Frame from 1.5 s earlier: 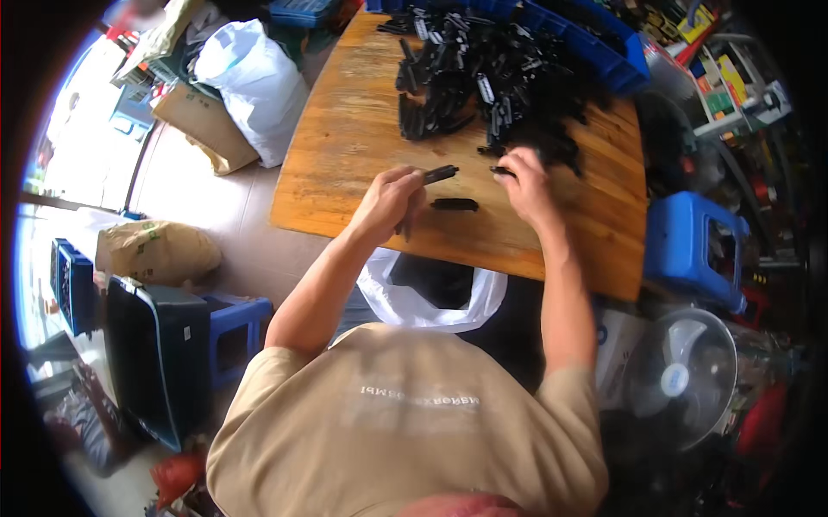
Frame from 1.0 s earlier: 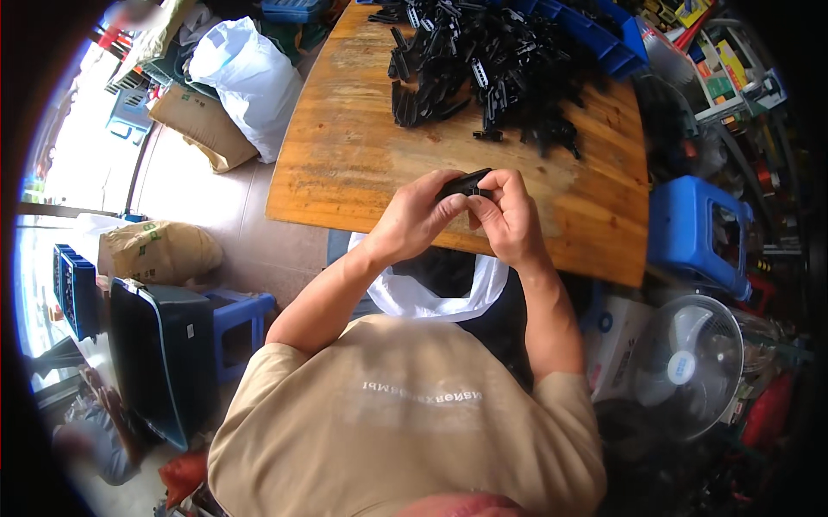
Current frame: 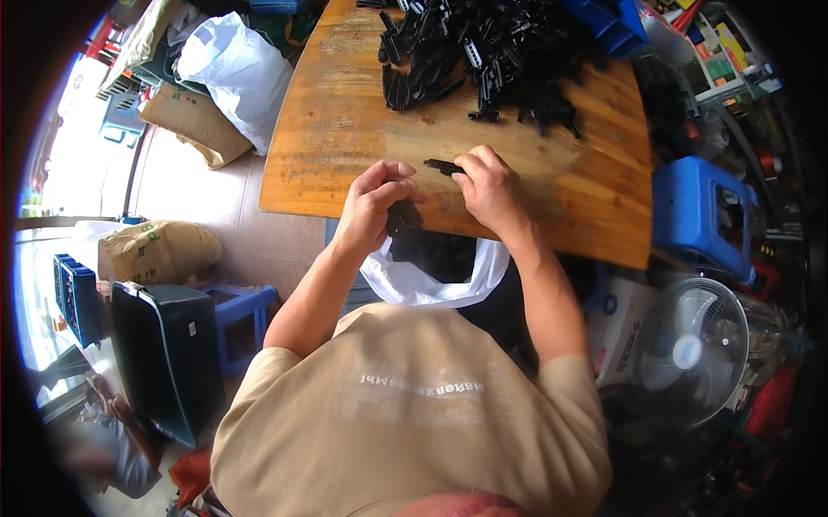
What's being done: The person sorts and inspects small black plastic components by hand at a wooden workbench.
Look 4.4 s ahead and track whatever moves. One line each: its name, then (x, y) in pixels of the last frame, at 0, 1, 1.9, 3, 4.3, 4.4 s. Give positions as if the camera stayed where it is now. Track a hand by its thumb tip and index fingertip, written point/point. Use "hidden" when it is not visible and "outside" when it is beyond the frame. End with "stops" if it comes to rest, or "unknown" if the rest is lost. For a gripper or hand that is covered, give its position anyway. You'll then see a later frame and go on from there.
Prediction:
long black plastic clip: (445, 167) (456, 173) (444, 191) hidden hidden hidden
left hand: (405, 180)/(411, 170) (439, 163)/(450, 177) (424, 182)/(437, 161) (392, 135)/(409, 112) (430, 214)/(421, 209) (441, 223)/(437, 220)
right hand: (454, 172)/(456, 157) (486, 199)/(477, 187) (453, 203)/(462, 195) (429, 123)/(433, 98) (501, 196)/(508, 182) (504, 192)/(513, 180)

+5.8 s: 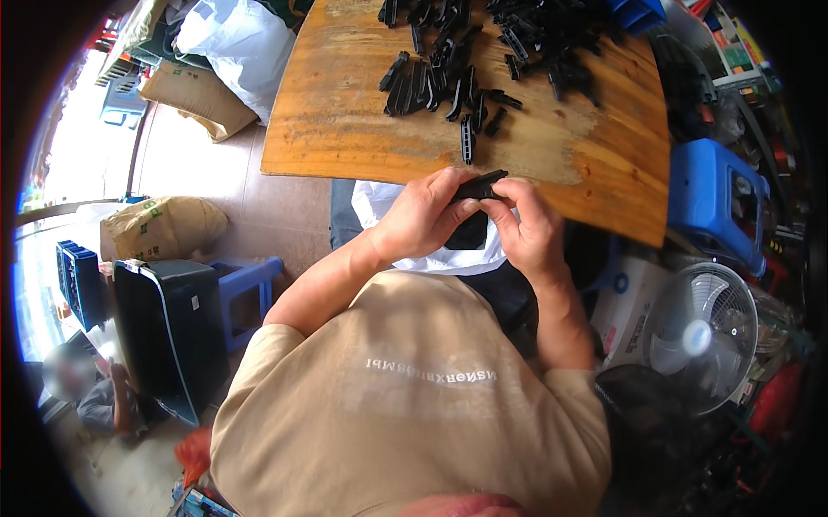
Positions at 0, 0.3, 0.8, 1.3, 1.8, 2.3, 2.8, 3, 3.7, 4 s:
long black plastic clip: (479, 185) (468, 203) (453, 197) hidden hidden hidden hidden hidden hidden hidden
long black plastic clip: (467, 140) (467, 140) (467, 140) (442, 172) (440, 136) (458, 157) (458, 168) (438, 173) hidden hidden
small black plastic insert: (494, 121) (494, 121) (494, 121) (494, 121) (477, 147) (475, 166) (471, 172) hidden hidden hidden
long black plastic clip: (479, 111) (479, 111) (479, 111) (479, 111) (479, 111) (479, 111) (479, 111) (482, 111) (465, 180) (485, 163)
small black plastic insert: (506, 100) (506, 100) (506, 100) (506, 100) (506, 100) (506, 100) (506, 100) (506, 100) (508, 110) (484, 177)
left hand: (479, 211)/(477, 181) (462, 222)/(463, 198) (439, 197)/(444, 164) (430, 144)/(441, 159) (422, 139)/(431, 142) (461, 178)/(455, 150) (440, 161)/(451, 151) (430, 142)/(442, 137) (451, 156)/(457, 162) (464, 158)/(469, 168)
right hand: (482, 202)/(497, 183) (468, 220)/(483, 193) (450, 216)/(463, 198) (471, 179)/(470, 175) (483, 156)/(476, 137) (468, 177)/(486, 153) (466, 190)/(472, 175) (475, 126)/(490, 123) (515, 126)/(515, 119) (496, 189)/(499, 177)

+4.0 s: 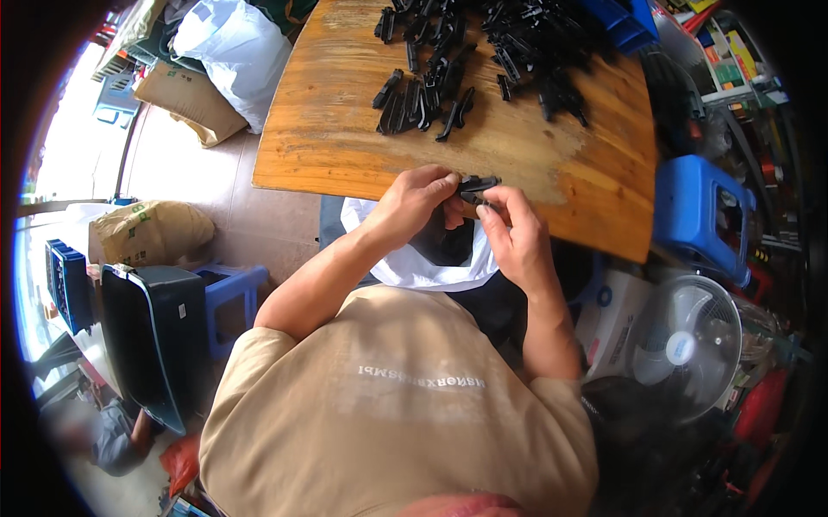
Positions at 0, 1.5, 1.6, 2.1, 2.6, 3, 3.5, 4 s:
long black plastic clip: (476, 185) (411, 196) hidden hidden hidden hidden hidden hidden
long black plastic clip: hidden hidden hidden (448, 124) (455, 132) (459, 154) (438, 185) hidden
small black plastic insert: (503, 88) (503, 88) (503, 88) (503, 88) (455, 144) (473, 165) (449, 188) hidden
long black plastic clip: hidden hidden hidden hidden hidden (447, 127) (447, 127) (453, 159)
left hand: (455, 178)/(459, 188) (404, 175)/(416, 158) (415, 163)/(423, 160) (455, 143)/(443, 150) (433, 122)/(448, 134) (461, 178)/(453, 150) (418, 176)/(431, 172) (438, 157)/(448, 172)
right hand: (485, 211)/(489, 198) (461, 158)/(460, 137) (475, 131)/(466, 104) (466, 122)/(479, 106) (473, 153)/(469, 140) (471, 164)/(485, 150) (462, 175)/(459, 168) (475, 150)/(475, 148)

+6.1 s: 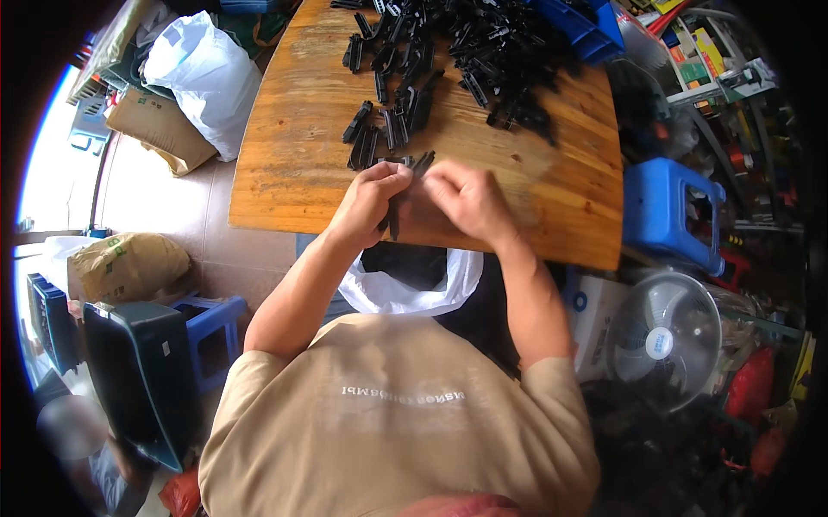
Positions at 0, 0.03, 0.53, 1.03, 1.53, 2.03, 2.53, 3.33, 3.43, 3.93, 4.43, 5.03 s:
long black plastic clip: (419, 168) (420, 168) (411, 160) (431, 185) (433, 217) (392, 211) hidden hidden hidden hidden hidden hidden
small black plastic insert: hidden hidden (501, 143) (446, 191) (450, 225) (402, 214) hidden hidden hidden hidden hidden hidden
long black plastic clip: hidden hidden hidden (399, 163) (399, 163) (399, 163) (410, 182) (449, 203) (445, 207) (443, 232) hidden hidden
small black plastic insert: hidden hidden (474, 153) (474, 153) (474, 153) (474, 153) (474, 153) (467, 213) (460, 217) (457, 237) hidden hidden
left hand: (405, 169)/(413, 181) (406, 169)/(413, 180) (399, 174)/(407, 169) (436, 205)/(429, 174) (430, 232)/(428, 210) (367, 201)/(381, 191) (415, 196)/(420, 187) (453, 227)/(447, 197) (448, 231)/(442, 202) (442, 251)/(435, 224) (419, 228)/(423, 210) (369, 158)/(356, 147)
right hand: (441, 172)/(440, 162) (454, 161)/(452, 152) (509, 154)/(506, 140) (451, 193)/(457, 185) (439, 233)/(449, 201) (409, 210)/(411, 194) (413, 173)/(422, 189) (456, 219)/(466, 209) (457, 218)/(467, 204) (447, 249)/(460, 228) (526, 109)/(539, 91) (511, 170)/(506, 157)

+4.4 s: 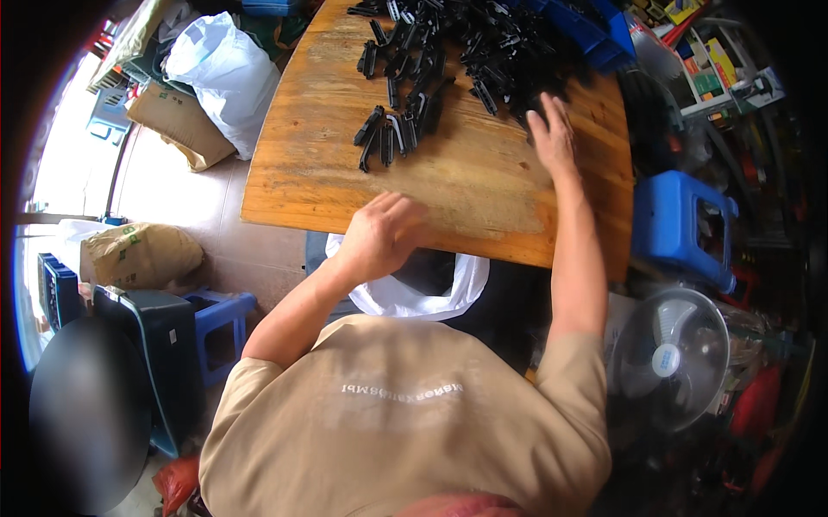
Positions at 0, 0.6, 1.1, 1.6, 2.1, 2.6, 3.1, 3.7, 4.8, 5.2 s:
long black plastic clip: (386, 143) (386, 143) (392, 163) (433, 199) (432, 237) (407, 227) hidden hidden hidden hidden
small black plastic insert: hidden (489, 191) (480, 191) (448, 209) (448, 238) (417, 231) hidden hidden hidden hidden
long black plastic clip: hidden hidden (372, 150) (372, 150) (372, 150) (372, 150) (370, 148) (423, 214) (435, 238) (433, 230)
small black plastic insert: hidden hidden hidden hidden (481, 184) (481, 184) (508, 187) (436, 220) (446, 242) (447, 233)
left hand: (419, 230)/(423, 212) (372, 162)/(360, 151) (378, 171)/(387, 175) (414, 199)/(422, 214) (431, 253)/(425, 230) (392, 216)/(404, 198) (374, 170)/(361, 168) (418, 195)/(423, 219) (432, 253)/(435, 229) (424, 235)/(438, 216)
right hand: (529, 113)/(543, 95) (512, 173)/(507, 160) (472, 199)/(488, 200) (442, 213)/(448, 201) (430, 251)/(447, 230) (427, 248)/(434, 226) (505, 194)/(510, 180) (446, 220)/(443, 211) (440, 249)/(450, 234) (441, 236)/(446, 241)

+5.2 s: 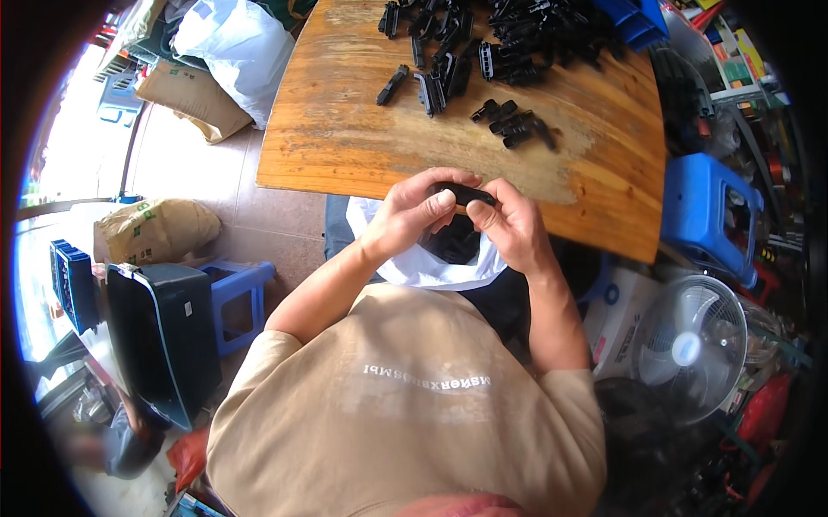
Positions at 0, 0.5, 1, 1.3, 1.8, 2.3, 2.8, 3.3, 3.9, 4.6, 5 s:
small black plastic insert: (480, 198) (462, 210) hidden hidden hidden hidden hidden hidden hidden hidden hidden
long black plastic clip: (392, 85) (392, 85) (388, 85) (420, 116) (470, 186) (480, 214) (396, 159) hidden hidden hidden hidden
small black plastic insert: (545, 133) (547, 127) (540, 151) (471, 179) (473, 203) (494, 218) hidden hidden hidden hidden hidden
long black plastic clip: hidden hidden hidden hidden (428, 96) (428, 96) (428, 96) (446, 114) (461, 142) (470, 156) (470, 183)
small black plastic insert: hidden hidden hidden (518, 138) (518, 138) (518, 138) (518, 138) (520, 145) (504, 164) (481, 166) (483, 195)
left hand: (453, 200)/(468, 181) (443, 159)/(454, 172) (408, 81)/(387, 69) (400, 100)/(401, 109) (471, 218)/(468, 184) (474, 231)/(474, 203) (406, 118)/(413, 105) (430, 118)/(432, 98) (444, 150)/(443, 164) (454, 156)/(457, 170) (468, 200)/(463, 174)
right hand: (472, 201)/(476, 207) (547, 139)/(558, 132) (540, 158)/(547, 156) (476, 189)/(480, 181) (478, 200)/(491, 187) (480, 227)/(492, 207) (516, 158)/(524, 143) (516, 154)/(527, 143) (510, 174)/(519, 164) (478, 171)/(486, 161) (475, 194)/(492, 175)

